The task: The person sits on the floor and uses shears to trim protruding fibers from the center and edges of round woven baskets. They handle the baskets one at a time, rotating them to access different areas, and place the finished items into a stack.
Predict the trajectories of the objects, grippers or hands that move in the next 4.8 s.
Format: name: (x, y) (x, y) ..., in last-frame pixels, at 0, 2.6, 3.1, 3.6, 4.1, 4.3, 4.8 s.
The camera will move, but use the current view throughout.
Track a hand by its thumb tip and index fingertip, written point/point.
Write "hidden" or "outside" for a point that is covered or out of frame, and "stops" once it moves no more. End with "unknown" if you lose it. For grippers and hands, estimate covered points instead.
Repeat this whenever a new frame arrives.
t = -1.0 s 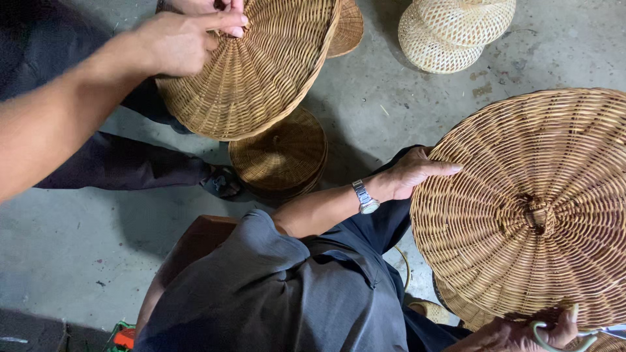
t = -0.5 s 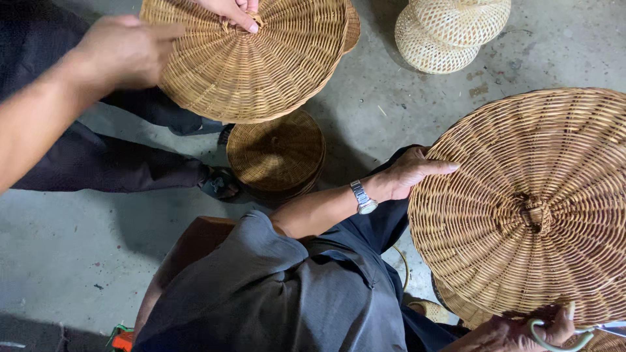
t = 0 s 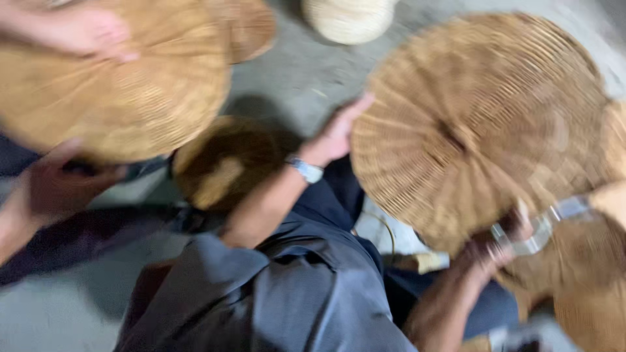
large round woven basket lid: (469, 135) (377, 144) (376, 140) (370, 134) (369, 133) (370, 132) (377, 132)
shears with pale green handles: hidden (367, 183) (360, 178) (334, 167) (333, 166) (333, 166) (341, 166)
left hand: (366, 98)/(383, 99) (322, 84)/(322, 84) (313, 82)/(310, 84) (307, 83)/(305, 79) (307, 90)/(316, 59) (306, 90)/(318, 64) (314, 87)/(325, 75)

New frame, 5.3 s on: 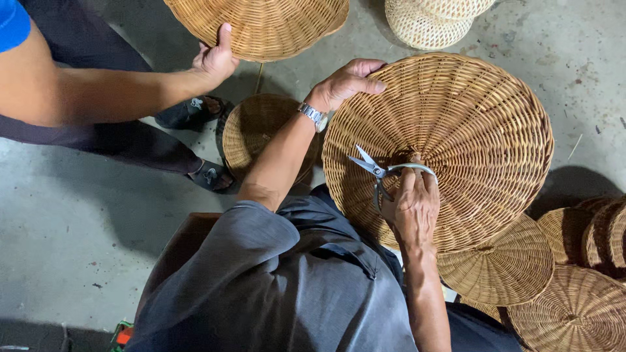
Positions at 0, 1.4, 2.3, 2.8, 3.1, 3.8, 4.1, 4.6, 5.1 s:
large round woven basket lid: (430, 152) (447, 154) (427, 138) (429, 137) (433, 141) (431, 157) (430, 157) (473, 169) (505, 173)
shears with pale green handles: (381, 173) (556, 246) (509, 217) (508, 216) (514, 224) (497, 254) (493, 254) (535, 290) (540, 304)
left hand: (384, 88)/(399, 74) (438, 86)/(435, 61) (422, 136)/(430, 121) (423, 136)/(427, 125) (424, 146)/(428, 130) (429, 167)/(414, 168) (428, 173)/(412, 166) (414, 164)/(390, 109) (431, 127)/(437, 114)
right hand: (402, 188)/(411, 159) (511, 225)/(524, 223) (490, 209)/(487, 195) (489, 210)/(488, 199) (494, 214)/(493, 209) (474, 246)/(484, 226) (471, 246)/(479, 227) (511, 280)/(515, 259) (519, 301)/(511, 295)

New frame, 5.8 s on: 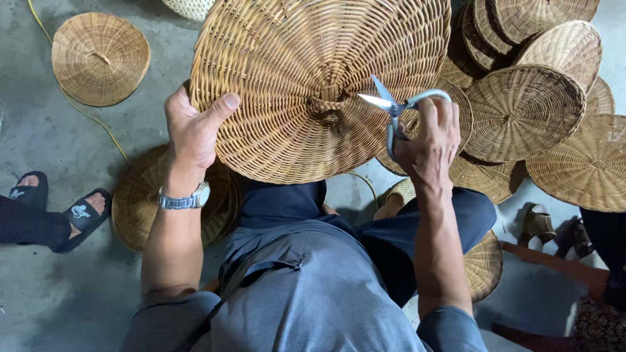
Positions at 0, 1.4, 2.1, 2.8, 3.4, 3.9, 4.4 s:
large round woven basket lid: (325, 86) (353, 69) (375, 73) (359, 62) (361, 47) (358, 46) (330, 55)
shears with pale green handles: (396, 110) (393, 112) (395, 112) (397, 96) (398, 82) (399, 82) (480, 114)
left hand: (234, 98)/(229, 79) (277, 140)/(259, 129) (307, 144)/(293, 136) (299, 136)/(286, 128) (300, 130)/(287, 122) (296, 126)/(282, 116) (241, 102)/(234, 77)
right hand: (404, 119)/(418, 104) (383, 134)/(408, 133) (374, 130)/(400, 136) (381, 123)/(412, 118) (375, 104)/(410, 111) (384, 98)/(409, 106) (449, 115)/(461, 121)

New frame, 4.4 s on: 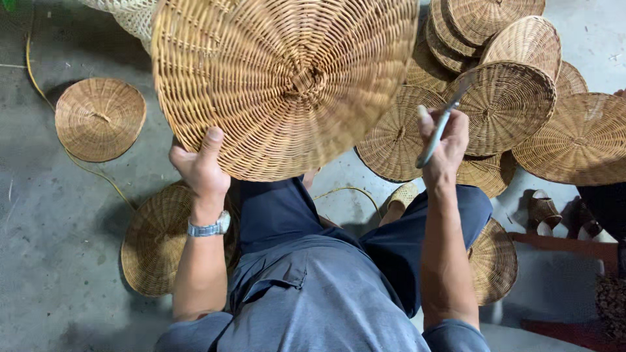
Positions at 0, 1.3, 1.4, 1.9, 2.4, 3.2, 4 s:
large round woven basket lid: (293, 74) (297, 102) (298, 103) (293, 118) (300, 126) (298, 138) (295, 142)
shears with pale green handles: (449, 106) (417, 117) (410, 119) (405, 128) (411, 151) (343, 161) (335, 157)
left hand: (215, 132)/(206, 109) (210, 107)/(178, 86) (226, 111)/(185, 85) (284, 123)/(284, 115) (298, 141)/(287, 132) (302, 136)/(297, 140) (300, 142)/(294, 134)
right hand: (419, 111)/(434, 115) (390, 130)/(388, 118) (384, 131)/(380, 114) (379, 145)/(376, 124) (386, 159)/(413, 154) (332, 184)/(366, 161) (329, 181)/(356, 161)

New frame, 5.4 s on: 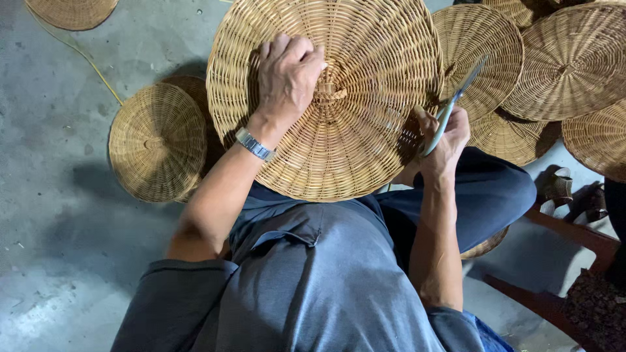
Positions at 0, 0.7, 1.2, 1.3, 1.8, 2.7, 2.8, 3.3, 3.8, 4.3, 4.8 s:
large round woven basket lid: (328, 90) (331, 89) (353, 51) (363, 52) (383, 70) (417, 38) (420, 36) (417, 41) (408, 32) (405, 23) outside
shears with pale green handles: (455, 98) (454, 100) (471, 117) (467, 117) (518, 91) (361, 137) (362, 133) (366, 133) (343, 142) (349, 135) (497, 123)
left hand: (325, 58)/(318, 58) (248, 38)/(225, 18) (226, 41)/(231, 15) (233, 47)/(236, 23) (222, 86)/(262, 50) (311, 94)/(321, 77) (327, 113)/(322, 97) (316, 128)/(325, 121) (316, 135)/(327, 132) (312, 121)/(312, 108) (314, 128)/(310, 77)
right hand: (419, 111)/(436, 113) (420, 111)/(437, 112) (453, 124)/(448, 120) (449, 125)/(445, 119) (485, 94)/(492, 102) (355, 157)/(397, 101) (351, 151)/(399, 96) (360, 151)/(408, 87) (345, 155)/(381, 101) (351, 151)/(386, 104) (470, 119)/(465, 121)

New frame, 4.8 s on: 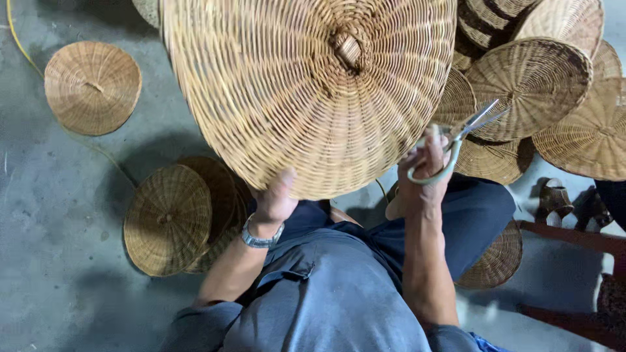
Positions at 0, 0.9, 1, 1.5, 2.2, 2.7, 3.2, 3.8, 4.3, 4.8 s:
large round woven basket lid: (331, 57) (337, 36) (337, 37) (332, 42) (325, 46) (327, 44) (334, 38) (335, 41) (351, 52) (331, 70)
shears with pale green handles: (460, 133) (376, 138) (373, 133) (371, 133) (367, 129) (363, 126) (485, 133) (482, 94) (497, 102) (464, 108)
left hand: (290, 171)/(280, 130) (279, 134)/(273, 108) (282, 139)/(275, 113) (289, 150)/(276, 124) (299, 158)/(293, 138) (297, 152)/(291, 132) (261, 122)/(263, 102) (257, 103)/(255, 82) (322, 105)/(243, 45) (337, 110)/(268, 52)
right hand: (435, 135)/(433, 137) (349, 157)/(389, 151) (347, 154)/(388, 150) (343, 152)/(384, 152) (339, 147)/(379, 151) (342, 143)/(370, 151) (475, 133)/(459, 136) (479, 101)/(462, 103) (455, 118)/(455, 88) (432, 129)/(430, 109)

